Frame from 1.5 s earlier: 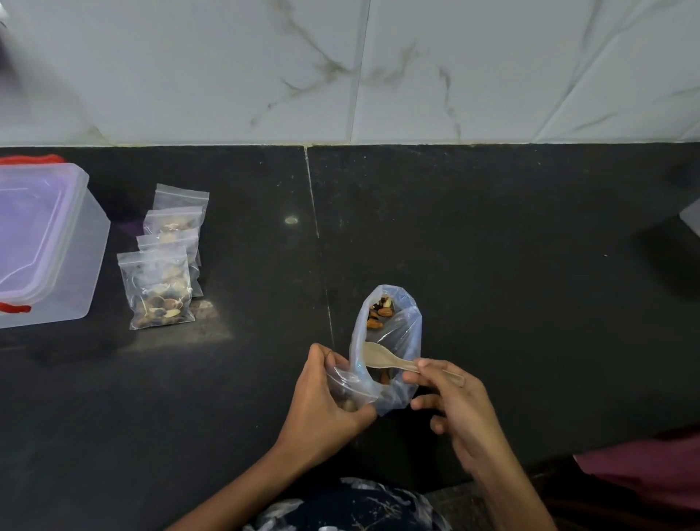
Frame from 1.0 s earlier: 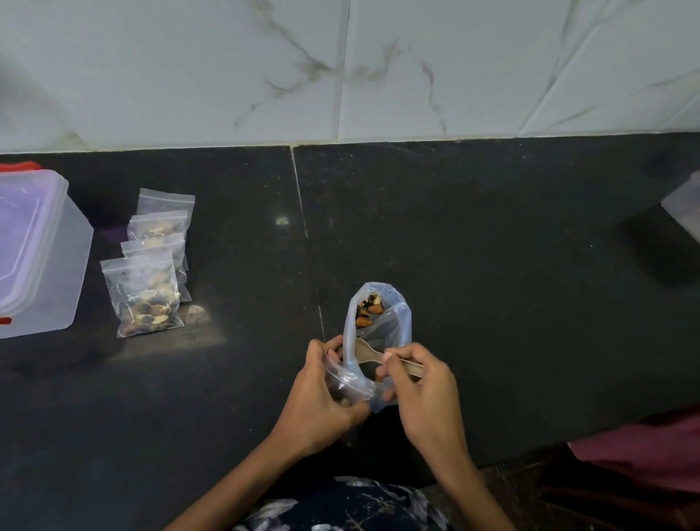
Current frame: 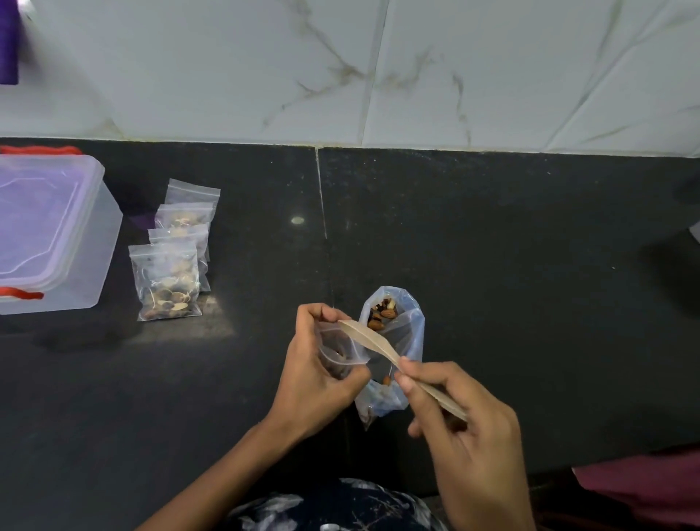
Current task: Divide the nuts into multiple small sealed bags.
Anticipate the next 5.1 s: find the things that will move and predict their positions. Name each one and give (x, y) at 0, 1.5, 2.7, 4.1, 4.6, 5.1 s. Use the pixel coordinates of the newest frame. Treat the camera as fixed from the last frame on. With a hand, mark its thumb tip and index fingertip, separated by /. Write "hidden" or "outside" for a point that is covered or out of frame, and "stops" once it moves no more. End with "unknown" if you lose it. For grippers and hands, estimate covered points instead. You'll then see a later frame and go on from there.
small clear zip bag of nuts: (341, 350) (275, 356) (271, 354) (286, 343) (258, 328) (179, 316)
beige spoon: (400, 363) (415, 350) stops
left hand: (364, 364)/(345, 320) (269, 322)/(276, 321) (268, 319)/(274, 324) (251, 306)/(275, 330) (222, 303)/(219, 338) (131, 304)/(139, 315)
right hand: (402, 382)/(393, 364) (289, 304)/(280, 304) (279, 306)/(272, 311) (287, 299)/(278, 300) (274, 320)/(271, 318) (200, 309)/(197, 306)

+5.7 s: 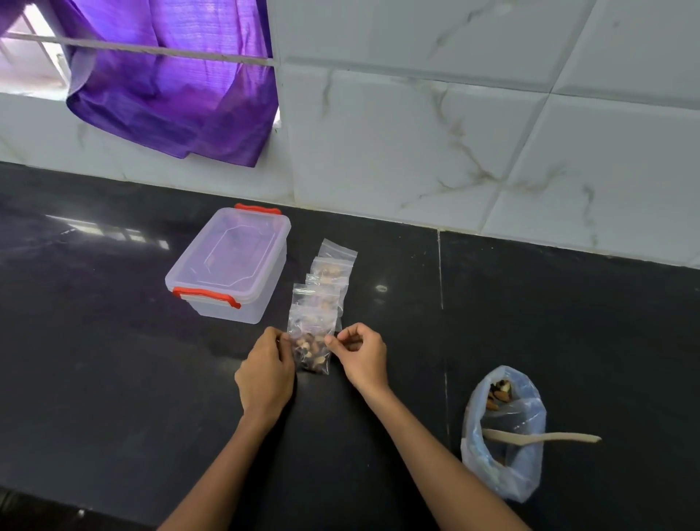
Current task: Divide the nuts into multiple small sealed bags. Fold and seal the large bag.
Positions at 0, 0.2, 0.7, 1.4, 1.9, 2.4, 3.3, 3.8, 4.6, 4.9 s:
beige spoon: (540, 437) (540, 437) (517, 443) (578, 442) (584, 505) (591, 496) stops
large blue-zip bag of nuts: (504, 432) (504, 432) (504, 432) (504, 432) (504, 432) (504, 432) (495, 438) (494, 438) (484, 431) (482, 440)
left hand: (281, 335)/(283, 346) (285, 342)/(282, 342) (395, 396)/(388, 360) (431, 423)/(428, 387) (442, 436)/(441, 402) (470, 389)/(460, 360) (499, 363)/(484, 368) (508, 364)/(493, 384) (461, 397)/(469, 376) (464, 407)/(459, 386)
right hand: (325, 336)/(338, 342) (333, 342)/(342, 348) (495, 404)/(496, 404) (572, 440)/(573, 436) (572, 489)/(572, 491) (568, 401)/(567, 390) (516, 374)/(516, 385) (523, 378)/(507, 387) (522, 434)/(515, 409) (506, 426)/(509, 416)

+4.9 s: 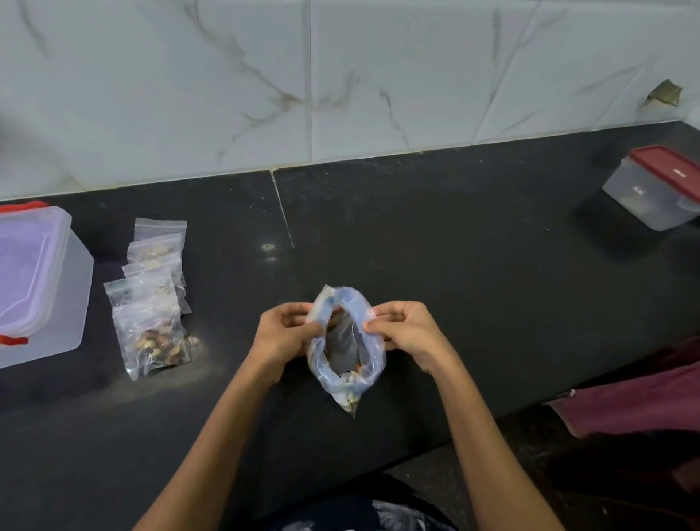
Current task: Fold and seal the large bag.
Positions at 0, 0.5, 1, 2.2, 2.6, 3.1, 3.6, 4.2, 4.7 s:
large blue-zip bag of nuts: (347, 347) (339, 344) (340, 348) (335, 356) (334, 355) (329, 348) (341, 357) (332, 331) (332, 331)
left hand: (326, 327)/(320, 311) (308, 349)/(309, 347) (306, 369)/(302, 374) (311, 293)/(321, 307) (331, 302)/(325, 303) (327, 272)/(327, 287) (325, 306)/(334, 304) (321, 280)/(327, 293) (294, 293)/(299, 287)
right hand: (362, 326)/(363, 317) (363, 355)/(369, 343) (353, 363)/(358, 357) (371, 291)/(357, 311) (344, 301)/(347, 302) (347, 270)/(335, 294) (349, 300)/(337, 309) (348, 274)/(338, 282) (362, 293)/(357, 282)

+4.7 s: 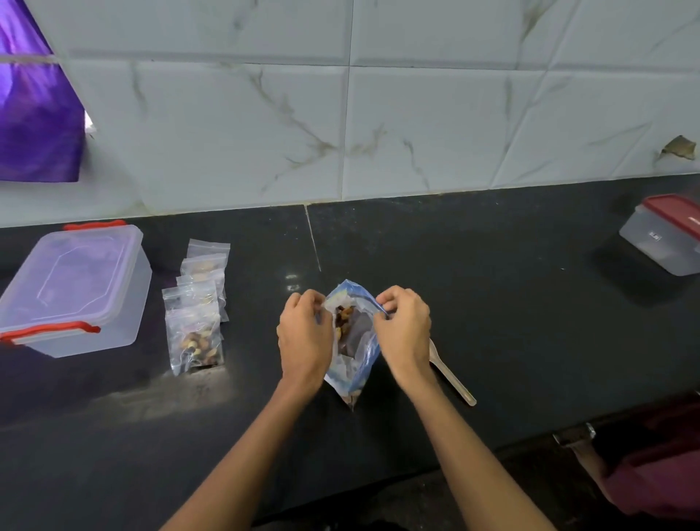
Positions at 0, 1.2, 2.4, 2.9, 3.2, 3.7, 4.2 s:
large blue-zip bag of nuts: (352, 340) (341, 348) (335, 357) (325, 368) (336, 365) (340, 369) (344, 356)
left hand: (321, 306)/(325, 300) (337, 351)/(332, 359) (357, 377)/(312, 378) (323, 307)/(320, 327) (318, 284)/(336, 323) (343, 291)/(333, 304) (341, 320)/(344, 309)
right hand: (380, 311)/(376, 299) (372, 351)/(359, 347) (358, 373)/(368, 366) (330, 292)/(330, 317) (335, 294)/(337, 311) (341, 293)/(352, 302) (346, 323)/(347, 315)

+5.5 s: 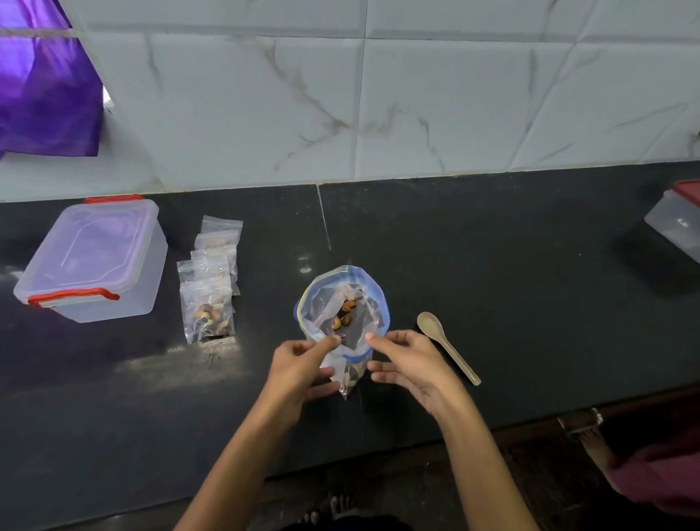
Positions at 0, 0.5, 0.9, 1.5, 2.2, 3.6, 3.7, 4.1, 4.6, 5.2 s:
large blue-zip bag of nuts: (343, 325) (344, 325) (341, 333) (351, 334) (330, 345) (344, 339) (344, 343) (342, 340) (351, 333) (359, 337)
left hand: (339, 337)/(324, 345) (340, 338)/(317, 342) (309, 260)/(308, 283) (346, 261)/(350, 287) (344, 287)/(354, 272) (340, 262)/(323, 265) (350, 260)/(330, 272) (324, 282)/(324, 280) (317, 284)/(328, 289) (333, 336)/(330, 303)
right hand: (360, 335)/(374, 339) (364, 342)/(378, 339) (378, 266)/(373, 286) (357, 264)/(350, 282) (360, 282)/(346, 288) (347, 277)/(353, 270) (348, 273)/(352, 263) (373, 273)/(366, 275) (359, 307)/(362, 299) (365, 331)/(372, 314)

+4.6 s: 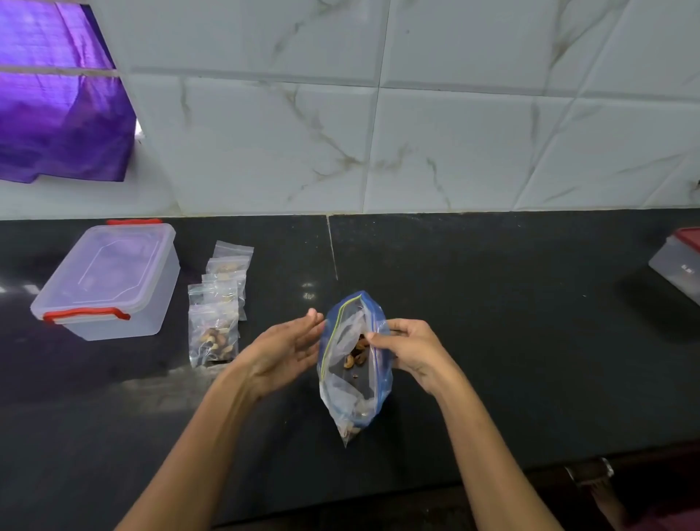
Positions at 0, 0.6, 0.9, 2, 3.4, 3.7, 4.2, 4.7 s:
large blue-zip bag of nuts: (354, 365) (362, 369) (358, 371) (361, 362) (357, 363) (356, 369) (358, 371) (339, 349)
left hand: (324, 314)/(334, 319) (337, 367)/(336, 333) (295, 343)/(300, 325) (352, 381)/(342, 378) (352, 378)/(352, 407) (317, 337)/(309, 366) (313, 306)/(318, 310) (285, 306)/(275, 295)
right hand: (364, 339)/(367, 330) (369, 363)/(376, 347) (411, 347)/(412, 336) (385, 377)/(397, 352) (402, 386)/(398, 383) (391, 355)/(398, 361) (336, 309)/(336, 303) (365, 364)/(382, 369)

